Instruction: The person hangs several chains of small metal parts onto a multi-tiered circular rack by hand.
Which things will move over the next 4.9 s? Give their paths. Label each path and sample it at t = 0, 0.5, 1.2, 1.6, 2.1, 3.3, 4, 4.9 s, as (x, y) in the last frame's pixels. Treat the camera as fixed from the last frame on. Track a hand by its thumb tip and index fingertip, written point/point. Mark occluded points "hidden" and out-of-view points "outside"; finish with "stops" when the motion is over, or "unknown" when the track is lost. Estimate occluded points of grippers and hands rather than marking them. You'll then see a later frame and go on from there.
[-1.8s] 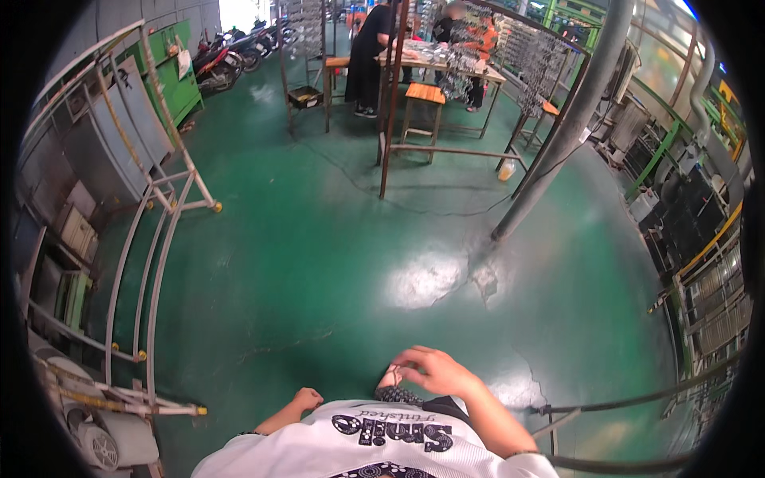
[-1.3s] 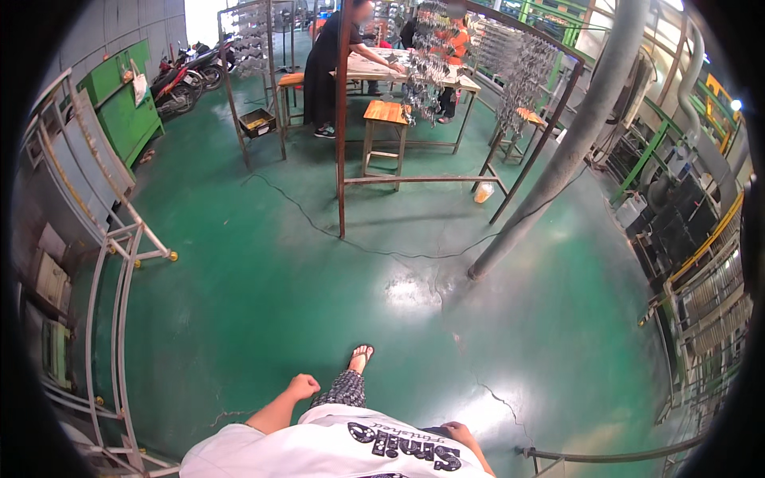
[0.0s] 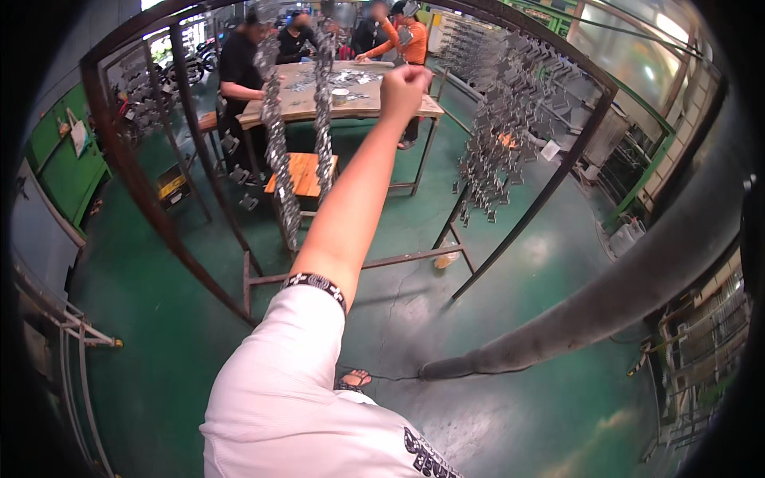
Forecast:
wire chain of small metal plates: hidden (398, 101) (396, 96) (386, 116) (391, 118) (551, 454) outside (675, 418)
left hand: (427, 77)/(426, 78) (405, 1)/(401, 2) outside outside outside (629, 372)/(636, 370) (662, 454)/(661, 453) (685, 401)/(684, 400)
right hand: (458, 450)/(456, 450) (457, 417)/(454, 419) (443, 431)/(440, 433) outside outside unknown

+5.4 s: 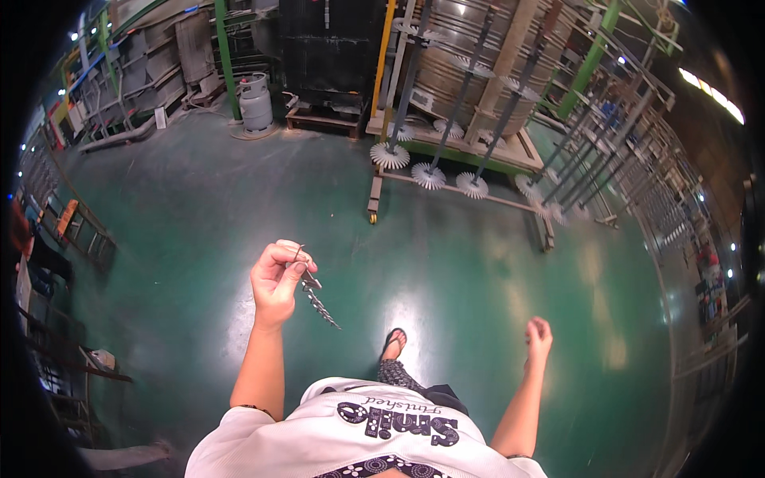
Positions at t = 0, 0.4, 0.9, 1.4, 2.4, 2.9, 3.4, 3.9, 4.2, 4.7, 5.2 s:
dark pole rack with two white slotted discs: (469, 68) (469, 68) (469, 68) (475, 65) (485, 99) (458, 133) (384, 155) (293, 187) (236, 210) (140, 259) (87, 326)
wire chain of small metal plates: (316, 299) (387, 187) (423, 133) (445, 124) (480, 174) (461, 217) (416, 237) (336, 244) (275, 266) (166, 324) (105, 384)
left hand: (303, 263)/(299, 263) (381, 164)/(377, 163) (423, 126)/(422, 123) (440, 115)/(440, 113) (478, 152)/(476, 152) (458, 184)/(453, 175) (378, 352)/(367, 352) (427, 395)/(425, 396) (412, 398)/(410, 398) (321, 453)/(320, 452) (268, 456)/(268, 456)
right hand: (528, 324)/(531, 320) (522, 104)/(522, 102) (478, 43)/(488, 49) (477, 21)/(480, 28) (477, 42)/(483, 53) (448, 37)/(441, 44) (352, 37)/(364, 51) (233, 97)/(252, 104) (170, 142)/(186, 145) (87, 205)/(99, 206) (44, 288)/(53, 291)

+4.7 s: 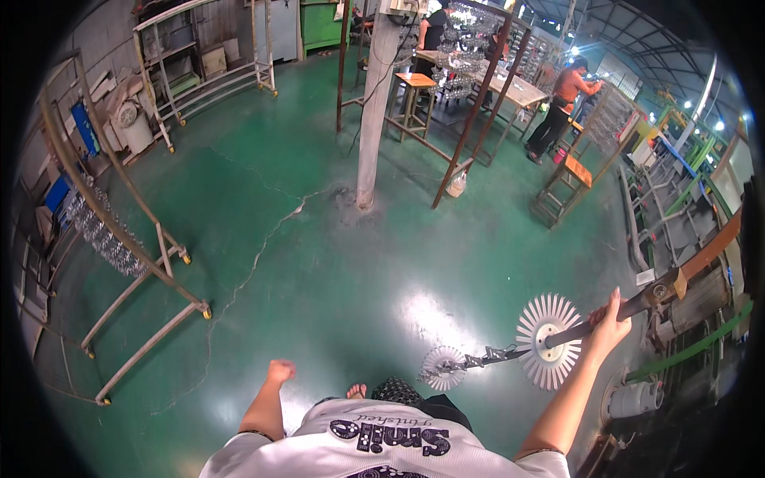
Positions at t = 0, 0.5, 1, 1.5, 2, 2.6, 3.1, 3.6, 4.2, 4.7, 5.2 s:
dark pole rack with two white slotted discs: (549, 342) (505, 232) (430, 167) (357, 121) (335, 92) (345, 59) (365, 57) (380, 68) (390, 78) (395, 82) (395, 84)
wire chain of small metal plates: (480, 358) (446, 227) (375, 168) (300, 125) (297, 89) (311, 63) (334, 57) (360, 55) hidden hidden hidden
left hand: (292, 368)/(293, 367) (315, 322)/(316, 322) (279, 284)/(280, 285) (251, 214)/(251, 215) (232, 219)/(233, 222) (251, 146)/(252, 146) (333, 92)/(335, 93) (370, 78)/(372, 79) (410, 59)/(413, 60) (442, 21)/(444, 22) (469, 3)/outside
right hand: (618, 289)/(613, 306) (549, 177)/(545, 192) (452, 107)/(451, 121) (365, 69)/(365, 77) (345, 48)/(344, 54) (359, 24)/(356, 29) (379, 27)/(375, 31) (394, 41)/(389, 45) (407, 54)/(400, 57) (411, 58)/(404, 61) (410, 60)/(403, 63)

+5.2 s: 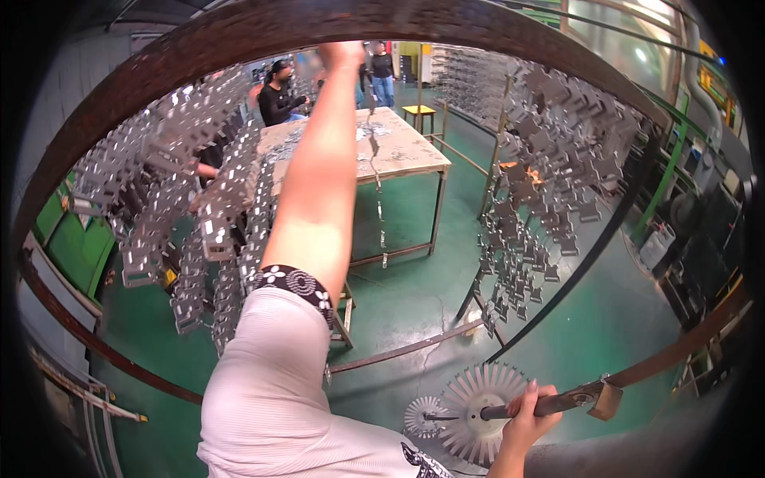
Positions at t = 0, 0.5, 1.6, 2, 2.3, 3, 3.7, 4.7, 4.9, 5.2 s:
dark pole rack with two white slotted discs: (485, 413) (488, 415) (495, 412) (502, 409) (500, 412) (489, 418) (467, 419) (453, 423) (453, 422) (446, 422)
wire chain of small metal plates: (375, 161) (371, 174) (392, 274) (422, 360) (429, 399) (429, 428) hidden hidden hidden hidden
wire chain of slotted metal brackets: hidden hidden hidden hidden hidden hidden (232, 303) (254, 310) (258, 329) (314, 366)
left hand: (363, 28)/(346, 18) (354, 32)/(347, 27) (396, 166)/(395, 162) (425, 322)/(427, 317) (435, 386)/(440, 383) (441, 420)/(446, 415) (159, 167)/(160, 156) (180, 107)/(176, 90) (184, 169)/(190, 156) (292, 322)/(294, 316)
right hand: (535, 381)/(529, 402) (526, 386)/(521, 405) (552, 360)/(547, 383) (559, 353)/(556, 373) (562, 352)/(557, 373) (549, 356)/(547, 379) (526, 356)/(528, 378) (507, 359)/(512, 381) (507, 360)/(512, 382) (498, 362)/(502, 381)

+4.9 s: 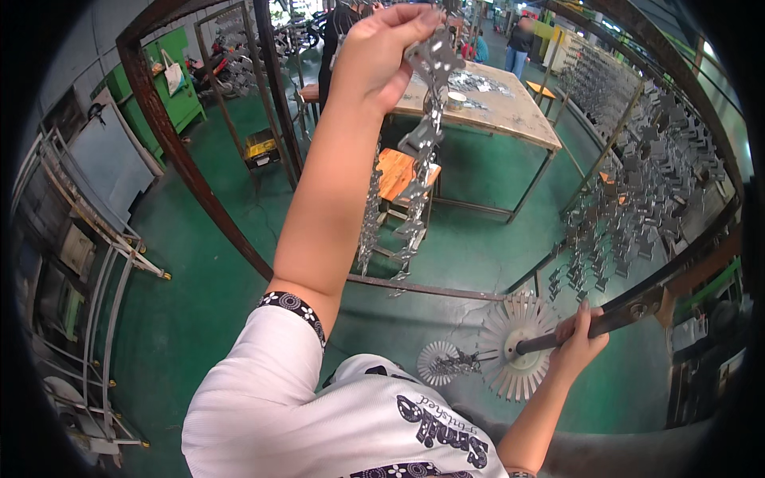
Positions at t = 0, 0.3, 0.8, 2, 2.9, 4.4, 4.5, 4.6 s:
dark pole rack with two white slotted discs: (520, 347) (518, 341) (515, 340) (508, 341) stops
wire chain of slotted metal brackets: (418, 173) (418, 248) (437, 349) hidden hidden hidden hidden hidden
wire chain of slotted metal brackets: hidden hidden hidden (423, 134) (425, 198) hidden hidden hidden
left hand: (427, 15)/(431, 11) (440, 187)/(442, 183) (447, 329)/(450, 329) outside (449, 88)/(449, 80) (463, 130)/(468, 120) (460, 75)/(464, 64) outside
right hand: (587, 301)/(582, 325) (584, 296)/(579, 317) (579, 297)/(577, 319) (568, 295)/(569, 318) (570, 293)/(571, 314) (574, 294)/(575, 311) (573, 293)/(575, 310) (565, 286)/(567, 306)

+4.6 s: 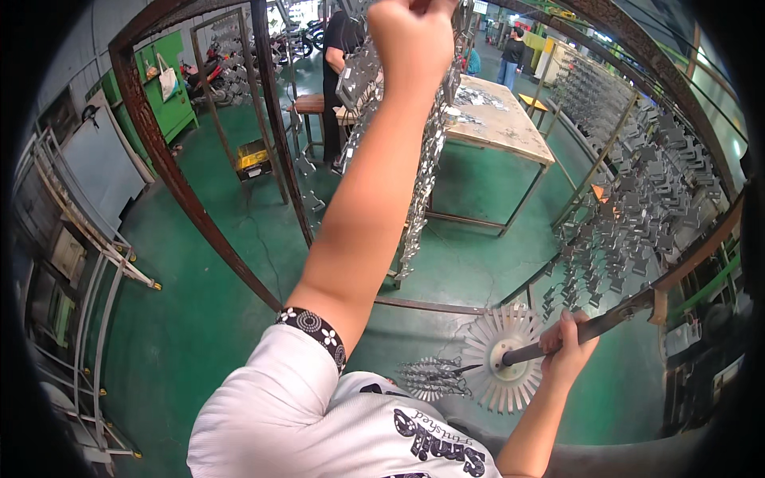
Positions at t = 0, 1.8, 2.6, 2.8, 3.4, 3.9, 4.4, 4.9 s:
wire chain of slotted metal brackets: (429, 161) (440, 370) hidden hidden hidden hidden hidden hidden
wire chain of slotted metal brackets: hidden hidden hidden hidden (431, 150) (428, 226) (431, 342) (442, 373)
left hand: outside (452, 352)/(458, 351) (446, 318)/(454, 314) (466, 154)/(471, 146) outside (463, 123)/(461, 113) (445, 323)/(449, 321) (456, 359)/(460, 354)
right hand: (563, 309)/(565, 329) (569, 311)/(570, 331) (563, 307)/(565, 327) (559, 309)/(560, 323) (562, 310)/(557, 320) (570, 304)/(567, 317) (579, 302)/(572, 317) (578, 306)/(572, 318)

